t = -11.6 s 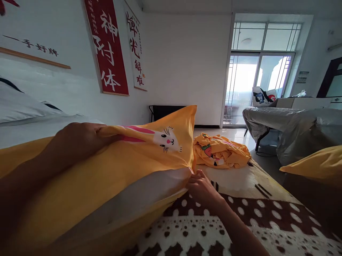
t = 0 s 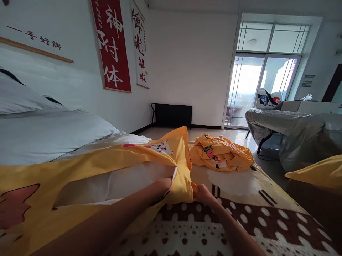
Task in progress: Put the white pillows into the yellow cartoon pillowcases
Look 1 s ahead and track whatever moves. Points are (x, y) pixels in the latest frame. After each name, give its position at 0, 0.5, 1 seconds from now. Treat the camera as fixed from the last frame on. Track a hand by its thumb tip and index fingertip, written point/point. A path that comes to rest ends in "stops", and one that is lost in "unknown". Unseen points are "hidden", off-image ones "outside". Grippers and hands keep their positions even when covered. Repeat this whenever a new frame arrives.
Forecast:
yellow cartoon rabbit pillowcase: (112, 160) (122, 191) (155, 173)
right hand: (191, 191)/(198, 195) (200, 175)/(199, 179) outside

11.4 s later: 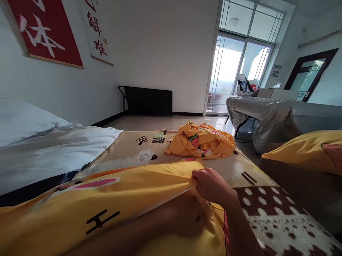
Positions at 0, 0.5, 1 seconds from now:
yellow cartoon rabbit pillowcase: (112, 203) (121, 198) (113, 202)
right hand: (202, 185)/(196, 186) (196, 183)/(188, 181) (202, 172)/(198, 173)

